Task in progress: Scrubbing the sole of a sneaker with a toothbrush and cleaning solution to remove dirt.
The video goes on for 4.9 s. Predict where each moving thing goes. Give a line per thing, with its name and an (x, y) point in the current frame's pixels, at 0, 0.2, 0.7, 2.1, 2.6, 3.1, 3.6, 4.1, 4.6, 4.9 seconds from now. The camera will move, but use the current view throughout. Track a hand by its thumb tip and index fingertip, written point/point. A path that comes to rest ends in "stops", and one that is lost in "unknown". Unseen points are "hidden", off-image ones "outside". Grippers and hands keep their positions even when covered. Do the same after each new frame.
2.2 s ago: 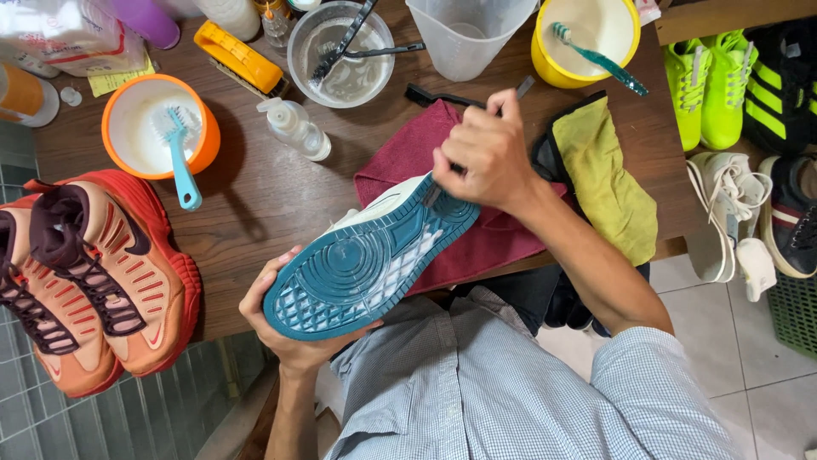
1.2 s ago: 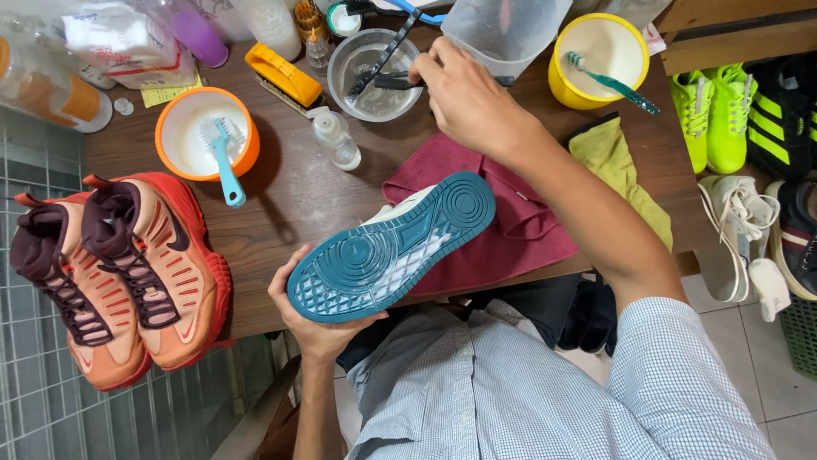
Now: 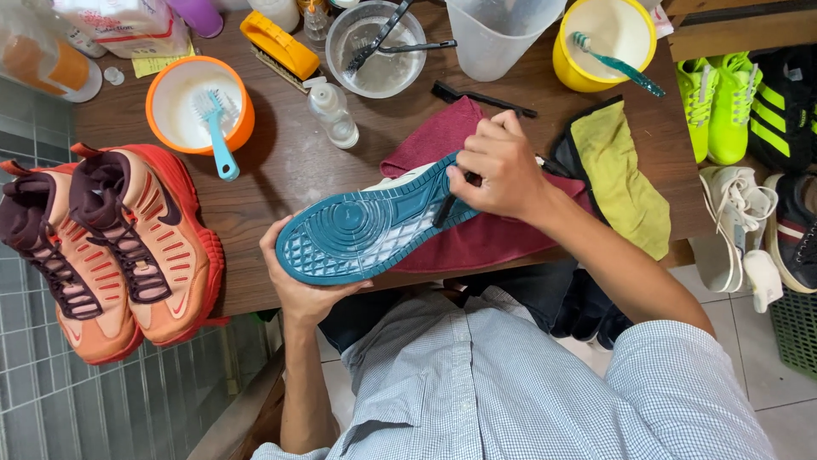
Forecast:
white sneaker with teal sole: (377, 226) (378, 229) (385, 226) (391, 219) (394, 225) (400, 229) (405, 231) (406, 225) (401, 215) (405, 215)
black toothbrush: (467, 180) (459, 187) (472, 168) (478, 153) (476, 169) (472, 197) (470, 201) (499, 142) stops
left hand: (370, 282)/(284, 217) (373, 285)/(288, 222) (375, 285)/(294, 223) (391, 277)/(312, 209) (395, 282)/(315, 213) (419, 288)/(328, 233) (417, 288)/(330, 238) (403, 288)/(324, 225) (391, 281)/(317, 213) (398, 280)/(323, 212)
right hand: (444, 167)/(473, 177) (441, 175)/(467, 181) (454, 160)/(473, 166) (465, 143)/(483, 149) (461, 159)/(478, 164) (455, 186)/(476, 201) (454, 189)/(475, 204) (492, 125)/(503, 144) (493, 113)/(505, 128) (489, 117)/(502, 133)

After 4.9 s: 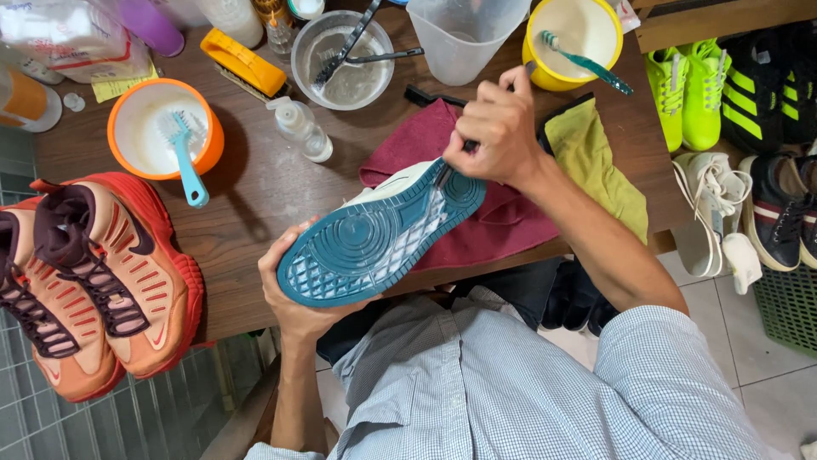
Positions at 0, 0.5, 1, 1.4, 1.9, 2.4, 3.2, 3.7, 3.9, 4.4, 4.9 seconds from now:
white sneaker with teal sole: (379, 234) (379, 231) (385, 235) (397, 241) (407, 243) (418, 247) (414, 241) (413, 235) (415, 236) (414, 242) (409, 240)
black toothbrush: (468, 146) (469, 153) (477, 168) (489, 176) (499, 180) (502, 195) (498, 194) (508, 177) (513, 167) (508, 177) (478, 194)
left hand: (376, 299)/(293, 238) (380, 295)/(293, 240) (405, 293)/(309, 257) (413, 298)/(314, 272) (423, 299)/(327, 279) (440, 302)/(345, 288) (434, 299)/(342, 281) (434, 293)/(340, 276) (434, 295)/(340, 277) (430, 300)/(340, 279) (427, 296)/(334, 276)
right hand: (459, 128)/(472, 143) (462, 136)/(473, 152) (466, 154)/(484, 171) (480, 163)/(495, 178) (487, 166)/(501, 183) (487, 178)/(502, 198) (480, 180)/(496, 197) (493, 164)/(503, 181) (501, 154)/(514, 171) (497, 164)/(506, 180) (465, 179)/(479, 196)

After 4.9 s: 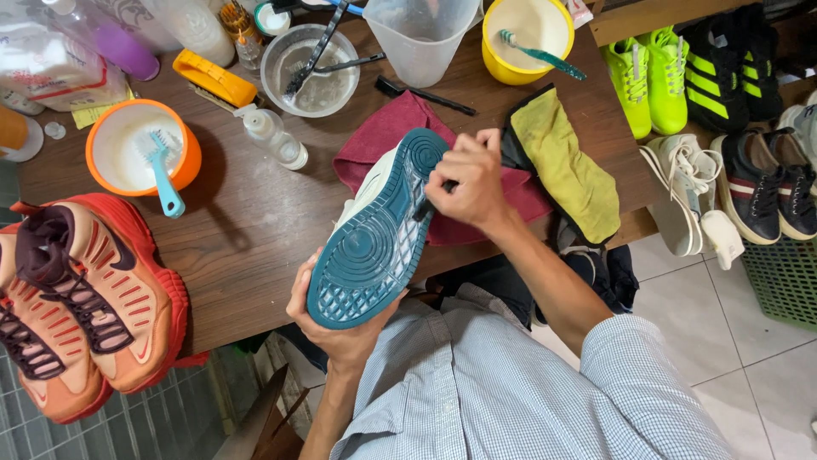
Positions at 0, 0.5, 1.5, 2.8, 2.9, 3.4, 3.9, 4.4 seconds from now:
white sneaker with teal sole: (379, 231) (364, 231) (372, 225) (359, 233) (361, 232) (381, 236) (393, 234) (392, 233)
black toothbrush: (448, 187) (439, 148) (452, 166) (326, 47) (318, 28) (437, 155) (442, 164) (445, 160)
left hand: (401, 285)/(307, 270) (378, 292)/(286, 260) (395, 280)/(306, 259) (385, 304)/(288, 281) (388, 303)/(291, 281) (408, 300)/(322, 266) (424, 286)/(339, 263) (425, 283)/(336, 266)
right hand: (434, 173)/(449, 188) (430, 130)/(444, 148) (435, 150)/(454, 168) (326, 43)/(336, 33) (322, 34)/(320, 19) (408, 142)/(438, 158) (421, 150)/(443, 165) (430, 143)/(447, 162)

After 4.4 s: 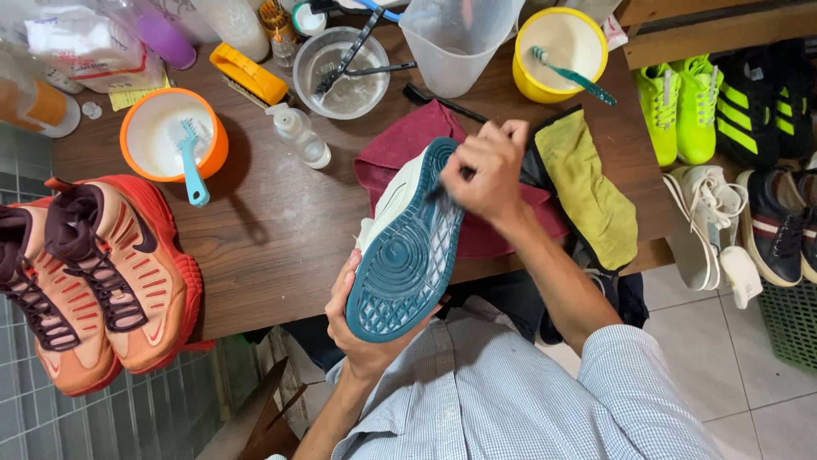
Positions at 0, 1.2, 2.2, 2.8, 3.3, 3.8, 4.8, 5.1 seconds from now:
white sneaker with teal sole: (408, 243) (400, 239) (393, 234) (388, 231) (390, 235) (393, 239) (401, 238) (402, 240)
black toothbrush: (466, 174) (472, 142) (463, 157) (463, 176) (453, 190) stops
left hand: (436, 295)/(351, 271) (421, 307)/(338, 265) (416, 293)/(333, 252) (417, 291)/(327, 251) (420, 293)/(335, 255) (424, 296)/(340, 257) (432, 301)/(348, 261) (430, 304)/(348, 261)
right hand: (452, 156)/(468, 176) (463, 126)/(475, 149) (445, 140)/(466, 161) (444, 162)/(464, 179) (432, 176)/(453, 191) (433, 172)/(456, 189) (446, 169)/(455, 191) (443, 179)/(463, 196)

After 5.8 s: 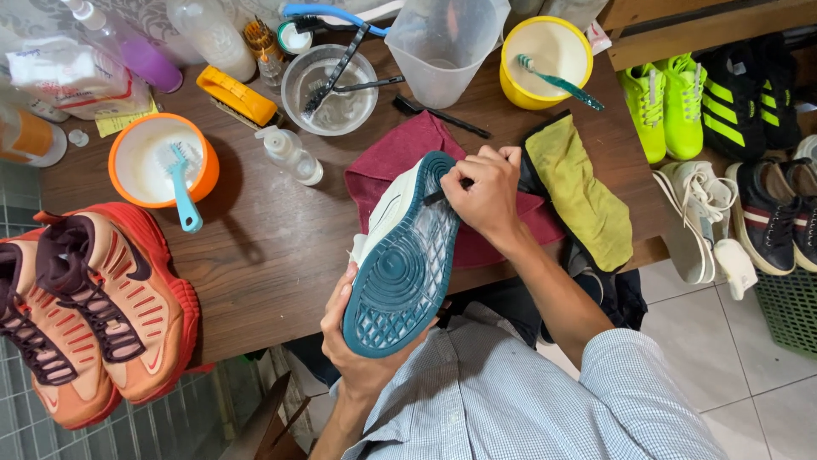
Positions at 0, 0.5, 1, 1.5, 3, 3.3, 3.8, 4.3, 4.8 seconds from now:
white sneaker with teal sole: (403, 256) (398, 257) (405, 259) (396, 257) (385, 262) (381, 270) (393, 281) (391, 280) (385, 282)
black toothbrush: (463, 184) (458, 196) (459, 196) (468, 177) (456, 201) (448, 205) (466, 228) (463, 219) (454, 212)
left hand: (435, 321)/(348, 290) (431, 325)/(345, 292) (440, 319)/(352, 296) (426, 324)/(337, 287) (414, 324)/(324, 288) (407, 328)/(319, 299) (419, 333)/(332, 320) (418, 344)/(334, 323) (415, 342)/(330, 321)
right hand: (456, 167)/(463, 192) (443, 180)/(450, 204) (451, 177)/(457, 205) (458, 159)/(462, 184) (437, 186)/(454, 203) (431, 191)/(449, 208) (450, 212)/(464, 229) (454, 200)/(463, 222) (442, 198)/(453, 218)

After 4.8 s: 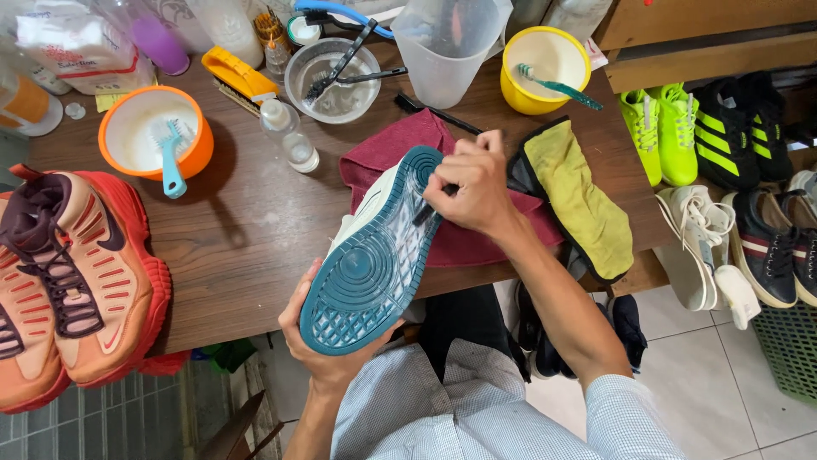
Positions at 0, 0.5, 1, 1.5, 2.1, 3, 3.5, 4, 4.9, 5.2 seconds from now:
white sneaker with teal sole: (373, 249) (377, 245) (378, 247) (376, 247) (379, 249) (371, 253) (368, 246) (370, 247) (278, 207) (288, 176)
black toothbrush: (449, 189) (465, 199) (476, 182) (478, 176) (458, 215) (438, 251) (462, 189) (468, 192) (350, 95) (358, 92)
left hand: (402, 320)/(309, 285) (402, 306)/(307, 278) (401, 308)/(308, 282) (398, 322)/(306, 287) (401, 315)/(310, 285) (396, 327)/(302, 288) (391, 322)/(297, 283) (394, 324)/(299, 285) (253, 248)/(173, 178) (274, 182)/(198, 119)
right hand: (437, 172)/(448, 196) (448, 183)/(464, 203) (461, 166)/(475, 184) (468, 159)/(476, 182) (441, 199)/(458, 216) (424, 232)/(441, 250) (457, 170)/(461, 195) (456, 176)/(463, 202) (371, 95)/(363, 93) (365, 98)/(362, 85)

